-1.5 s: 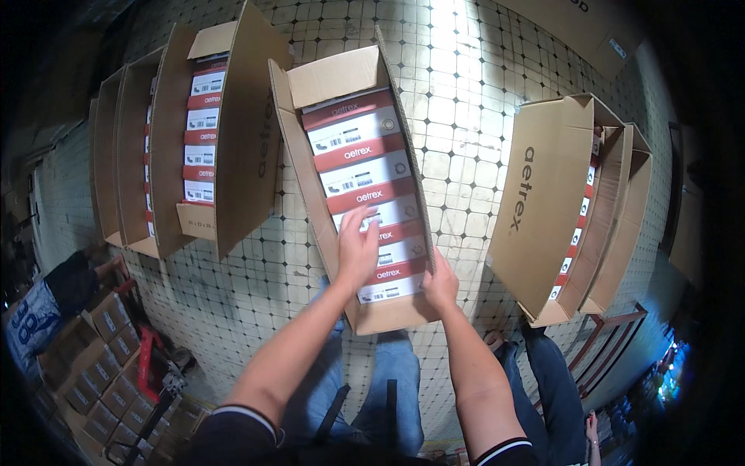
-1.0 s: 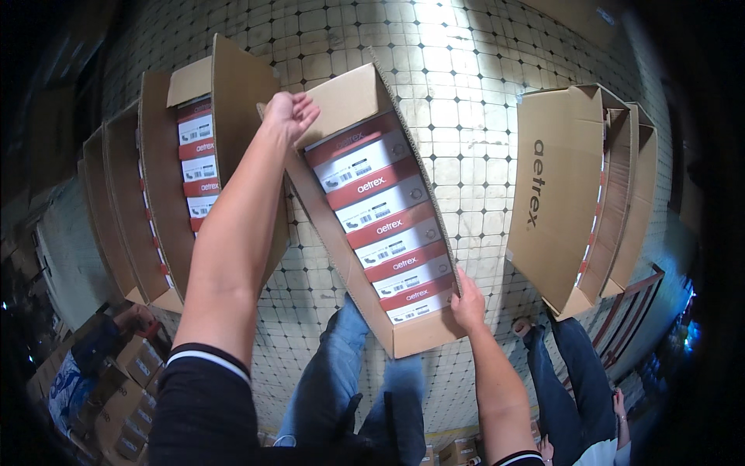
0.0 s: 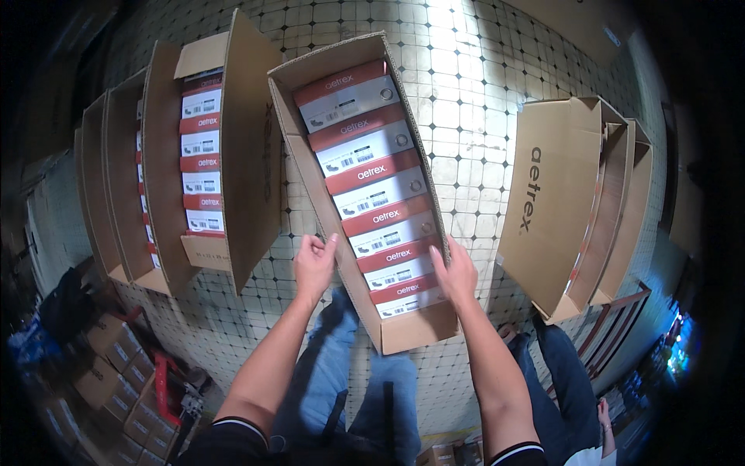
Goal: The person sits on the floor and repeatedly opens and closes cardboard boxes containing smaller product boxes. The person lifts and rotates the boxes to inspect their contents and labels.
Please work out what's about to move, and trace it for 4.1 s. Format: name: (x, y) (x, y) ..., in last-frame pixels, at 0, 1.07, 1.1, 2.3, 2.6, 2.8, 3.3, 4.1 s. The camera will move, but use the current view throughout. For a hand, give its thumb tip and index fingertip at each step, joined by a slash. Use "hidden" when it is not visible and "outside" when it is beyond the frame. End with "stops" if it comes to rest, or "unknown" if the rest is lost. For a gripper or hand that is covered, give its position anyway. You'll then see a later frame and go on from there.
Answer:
open cardboard carton of shoe boxes: (368, 196) (513, 199) stops
open cardboard carton of shoe boxes: (221, 157) (221, 157) (221, 157) (317, 181) (297, 183) (256, 173) (275, 117) (275, 196)
left hand: (333, 238)/(323, 247) (416, 380)/(416, 370) (387, 376)/(390, 366) (309, 313)/(303, 306) (275, 313)/(273, 311) (167, 280)/(165, 274) (62, 133)/(70, 132) (211, 305)/(203, 294)
right hand: (435, 253)/(448, 240) (475, 337)/(472, 343) (448, 348)/(448, 353) (392, 294)/(405, 296) (372, 306)/(391, 311) (310, 278)/(345, 285) outside (343, 298)/(365, 310)

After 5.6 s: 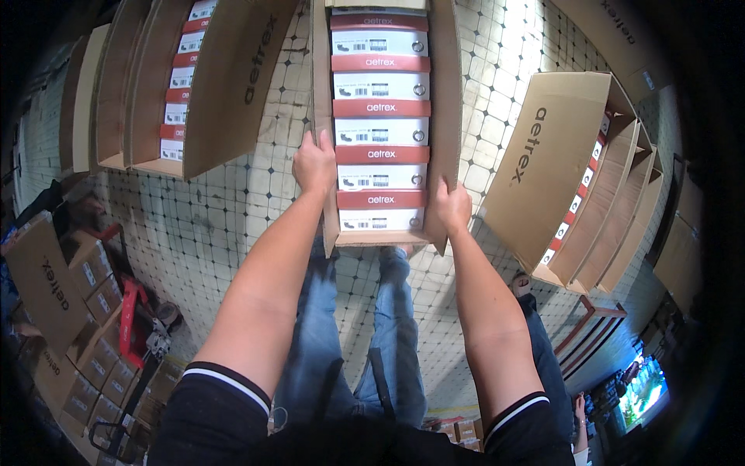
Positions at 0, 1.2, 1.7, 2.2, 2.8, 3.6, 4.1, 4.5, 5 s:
open cardboard carton of shoe boxes: (381, 122) (380, 120) (377, 116) (396, 125) (408, 116) (508, 156) stops
open cardboard carton of shoe boxes: (204, 82) (204, 82) (204, 82) (204, 82) (204, 82) (204, 82) (204, 82) (204, 82) (149, 78)
left hand: (325, 132)/(316, 139) (324, 135)/(315, 144) (323, 137)/(314, 147) (334, 149)/(326, 159) (336, 151)/(329, 160) (566, 269)/(560, 266) (318, 276)/(316, 271) (158, 175)/(157, 172) (166, 159)/(171, 166)
right hand: (441, 179)/(443, 183) (442, 182)/(443, 183) (435, 178)/(444, 174) outside/(403, 24) (436, 42)/(474, 39) (614, 205)/(606, 219) (398, 282)/(405, 290) (222, 189)/(250, 197) (250, 156)/(272, 160)

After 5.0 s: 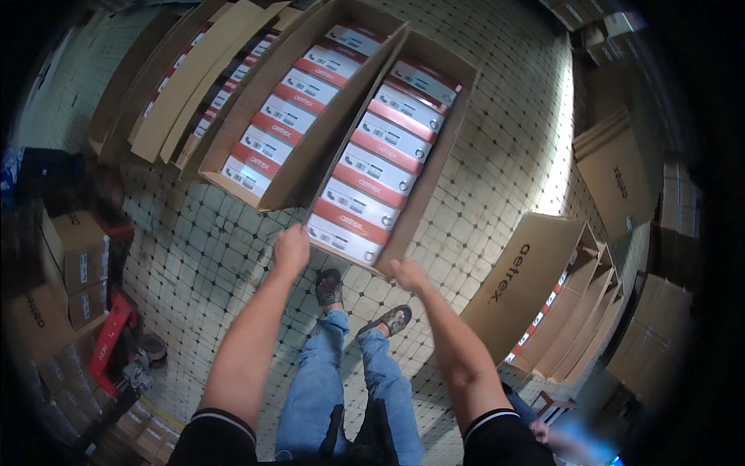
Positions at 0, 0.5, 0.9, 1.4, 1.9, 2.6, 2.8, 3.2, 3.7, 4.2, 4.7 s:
open cardboard carton of shoe boxes: (384, 161) (437, 222) (430, 222) (430, 216) (431, 217) (459, 165) (462, 148) (466, 139) (468, 136) (462, 141) (450, 198)
left hand: (307, 227)/(302, 234) (387, 324)/(379, 326) (380, 318)/(370, 315) (378, 317)/(370, 313) (378, 318)/(370, 314) (500, 69)/(462, 47) (488, 28)/(466, 21) (491, 3)/(470, 4) outside/(471, 1) (484, 12)/(461, 13) (389, 271)/(376, 250)
right hand: (389, 262)/(396, 268) (451, 324)/(452, 330) (446, 323)/(443, 322) (445, 323)/(440, 321) (445, 323)/(440, 321) (579, 117)/(575, 129) (580, 95)/(575, 109) (588, 78)/(577, 91) (587, 73)/(575, 87) (584, 82)/(572, 90) (485, 287)/(490, 273)

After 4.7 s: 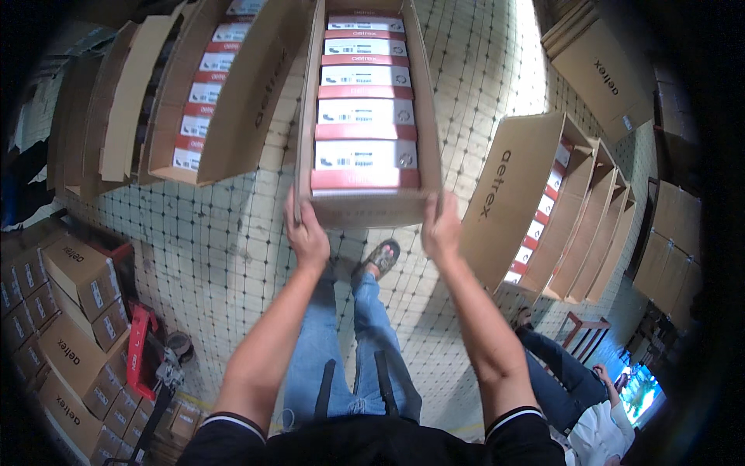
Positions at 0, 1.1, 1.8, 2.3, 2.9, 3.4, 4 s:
open cardboard carton of shoe boxes: (367, 111) (370, 159) (366, 156) stops
left hand: (305, 201)/(293, 185) (338, 215)/(328, 216) (336, 220)/(327, 219) (335, 222)/(325, 219) (334, 226)/(324, 221) (338, 227)/(325, 222) (335, 164)/(326, 167)
right hand: (427, 196)/(436, 179) (415, 236)/(417, 233) (413, 243)/(417, 233) (409, 245)/(417, 232) (408, 249)/(415, 234) (410, 252)/(417, 237) (414, 245)/(422, 236)

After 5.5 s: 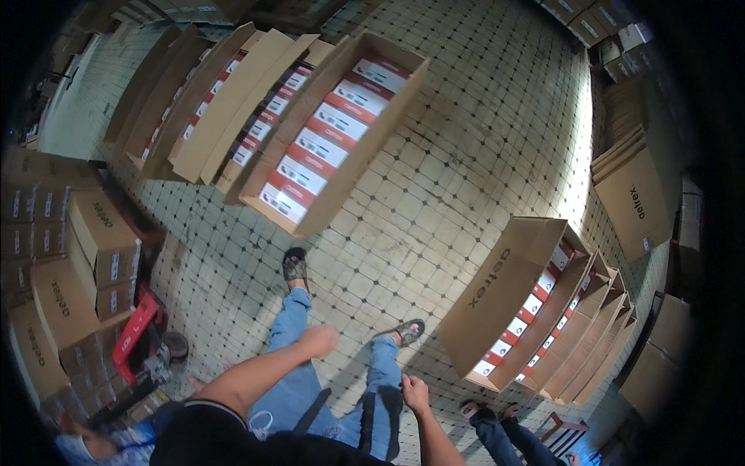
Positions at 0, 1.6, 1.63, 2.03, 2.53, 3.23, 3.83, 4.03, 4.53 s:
open cardboard carton of shoe boxes: (332, 137) (397, 181) (396, 180) (394, 139) (404, 88) (407, 91) (385, 129) (374, 174) (374, 185)
left hand: (336, 340)/(332, 336) (356, 272)/(355, 276) (358, 272)/(355, 276) (335, 203)/(342, 211) outside outside (324, 174)/(314, 172) (320, 253)/(311, 253) (322, 227)/(314, 232)
right hand: (403, 374)/(403, 384) (426, 283)/(427, 285) (426, 282)/(426, 284) (446, 214)/(439, 227) outside outside (413, 200)/(431, 191) (374, 269)/(387, 260) (382, 261)/(389, 254)

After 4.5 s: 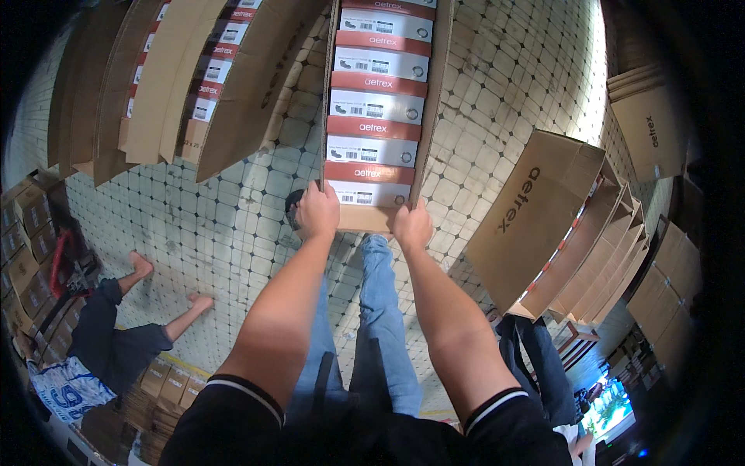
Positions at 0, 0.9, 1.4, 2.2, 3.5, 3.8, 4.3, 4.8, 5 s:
open cardboard carton of shoe boxes: (378, 111) (380, 109) (383, 96) (385, 95) (380, 93) (405, 106) (516, 206) stops
left hand: (326, 181)/(316, 188) (330, 188)/(321, 193) (330, 190)/(320, 194) (331, 191)/(320, 195) (326, 189)/(318, 193) (352, 202)/(342, 211) (430, 328)/(426, 315) (168, 290)/(171, 279) (179, 321)/(185, 316)
right hand: (406, 208)/(412, 197) (404, 211)/(418, 196) (404, 212)/(418, 197) (404, 213)/(418, 198) (432, 117)/(441, 128) (486, 131)/(495, 143) (528, 294)/(525, 308) (436, 334)/(434, 343) (424, 310)/(424, 317)

